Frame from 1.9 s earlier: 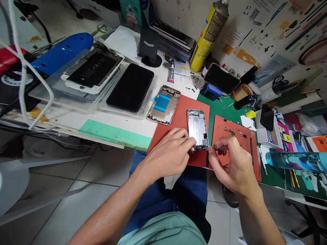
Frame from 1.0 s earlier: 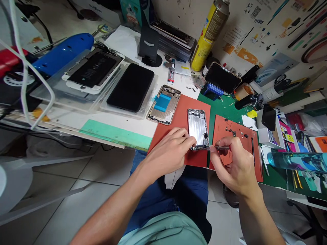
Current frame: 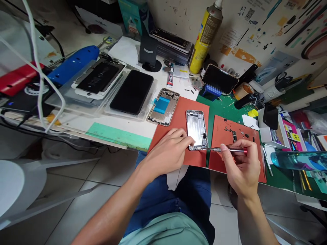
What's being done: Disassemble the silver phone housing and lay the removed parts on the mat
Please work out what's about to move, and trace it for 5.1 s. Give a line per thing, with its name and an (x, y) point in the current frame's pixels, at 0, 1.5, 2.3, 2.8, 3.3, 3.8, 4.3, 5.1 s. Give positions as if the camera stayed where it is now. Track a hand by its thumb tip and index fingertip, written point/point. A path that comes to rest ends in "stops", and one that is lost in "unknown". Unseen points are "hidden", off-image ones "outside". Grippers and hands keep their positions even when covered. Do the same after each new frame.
silver precision screwdriver with red cap: (229, 150) (229, 151) (308, 199) (305, 211) (301, 208) (300, 208) (298, 207) (240, 156)
left hand: (182, 146)/(194, 145) (196, 151)/(197, 148) (210, 155)/(215, 154) (240, 163)/(237, 164) (238, 168)/(241, 164) (238, 169)/(246, 163) (240, 172)/(244, 164) (192, 142)/(195, 141)
right hand: (222, 148)/(232, 148) (222, 149)/(232, 150) (305, 191)/(325, 205) (305, 206)/(316, 216) (300, 204)/(310, 212) (298, 203)/(308, 210) (297, 202)/(307, 209) (234, 156)/(244, 155)

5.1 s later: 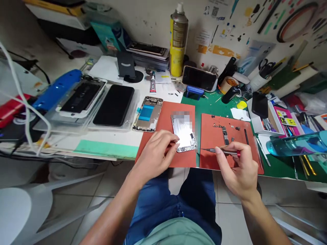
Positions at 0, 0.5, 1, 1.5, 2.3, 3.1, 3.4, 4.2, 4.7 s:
silver precision screwdriver with red cap: (223, 151) (213, 148) (208, 145) (207, 145) (207, 142) (207, 143) (206, 143) (208, 143) (211, 146)
left hand: (176, 144)/(179, 143) (171, 147)/(181, 146) (173, 147)/(182, 146) (184, 151)/(181, 145) (181, 150)/(182, 144) (181, 150)/(182, 144) (181, 150)/(182, 144) (181, 150)/(182, 144) (181, 151)/(184, 148)
right hand: (218, 153)/(226, 150) (210, 147)/(217, 145) (204, 145)/(209, 148) (202, 144)/(208, 147) (202, 143)/(208, 145) (204, 144)/(208, 145) (204, 144)/(209, 146) (207, 144)/(210, 143) (210, 142)/(218, 143)

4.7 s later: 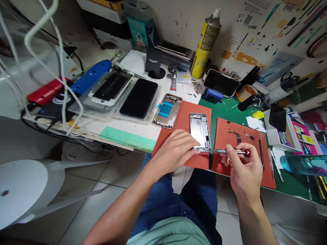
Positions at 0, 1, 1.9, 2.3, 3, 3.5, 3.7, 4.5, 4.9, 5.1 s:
silver precision screwdriver with red cap: (229, 151) (293, 226) (299, 227) (289, 223) (246, 177) (219, 154) (217, 153) (210, 147) (211, 145) (213, 146)
left hand: (198, 151)/(201, 148) (255, 172)/(254, 172) (256, 169)/(255, 168) (230, 160)/(243, 160) (195, 156)/(198, 142) (193, 150)/(196, 145) (192, 150)/(196, 146) (188, 148)/(194, 147) stops
right hand: (229, 146)/(236, 149) (295, 224)/(302, 230) (299, 223)/(305, 230) (291, 217)/(294, 224) (240, 173)/(257, 174) (213, 152)/(219, 149) (212, 152)/(218, 149) (204, 147)/(207, 147) (205, 147)/(209, 148) (206, 145)/(211, 147)

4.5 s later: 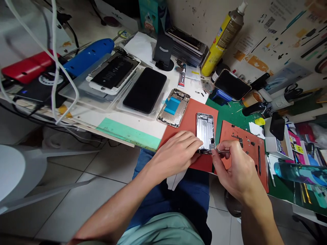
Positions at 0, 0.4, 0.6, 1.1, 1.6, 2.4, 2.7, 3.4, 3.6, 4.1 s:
silver precision screwdriver with red cap: (222, 152) (223, 150) (225, 151) (225, 151) (225, 150) (224, 152) (228, 153) (236, 157) (263, 186) (260, 218)
left hand: (195, 150)/(201, 149) (195, 151)/(200, 150) (195, 151)/(200, 150) (195, 151)/(200, 150) (195, 151)/(200, 149) (196, 152)/(201, 149) (198, 153)/(202, 148) (197, 148)/(199, 151) (195, 146)/(201, 148) (243, 167)/(242, 167)
right hand: (215, 151)/(218, 152) (215, 151)/(221, 153) (216, 149)/(223, 152) (216, 149)/(225, 152) (218, 150)/(225, 153) (218, 155)/(222, 150) (221, 152)/(228, 151) (232, 154)/(239, 157) (261, 184)/(270, 190) (262, 213)/(261, 221)

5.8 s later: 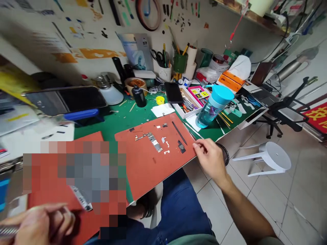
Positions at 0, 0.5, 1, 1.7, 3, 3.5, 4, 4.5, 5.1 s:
silver precision screwdriver with red cap: hidden (40, 216) (45, 208) (60, 199) (63, 196) (80, 189) (75, 192) (72, 194) (72, 195)
long metal tweezers: (193, 130) (190, 129) (115, 167) (116, 180) (118, 183) (119, 181) (119, 178) (185, 144) (173, 153)
right hand: (195, 145)/(194, 145) (195, 137)/(199, 138) (101, 186)/(112, 175) (111, 195)/(102, 195) (114, 195)/(100, 199) (115, 193)/(103, 197) (113, 191)/(103, 192) (176, 152)/(177, 149) (170, 158)/(166, 160)

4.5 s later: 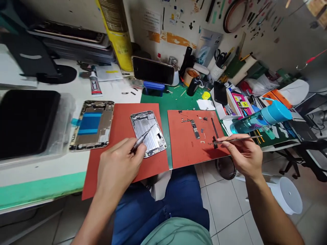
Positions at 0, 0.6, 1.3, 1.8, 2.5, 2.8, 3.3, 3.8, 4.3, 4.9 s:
silver precision screwdriver with red cap: (141, 140) (140, 140) (136, 143) (139, 140) (139, 142) (134, 143) (107, 174) (184, 172) (169, 150) (156, 147)
long metal tweezers: (237, 140) (217, 143) (260, 151) (236, 138) (226, 134) stops
left hand: (139, 143)/(134, 156) (139, 144)/(136, 156) (142, 144)/(137, 154) (142, 143)/(136, 153) (142, 143)/(140, 149) (140, 144)/(139, 151) (111, 168)/(143, 157) (163, 190)/(174, 183) (126, 160)/(138, 148) (140, 163)/(142, 147)
right hand: (224, 143)/(227, 140) (213, 146)/(209, 146) (254, 151)/(258, 147) (234, 138)/(232, 135) (229, 137)/(225, 136) (231, 143)/(230, 140) (177, 197)/(175, 178) (186, 174)/(189, 174) (166, 154)/(168, 145) (154, 152)/(153, 133)

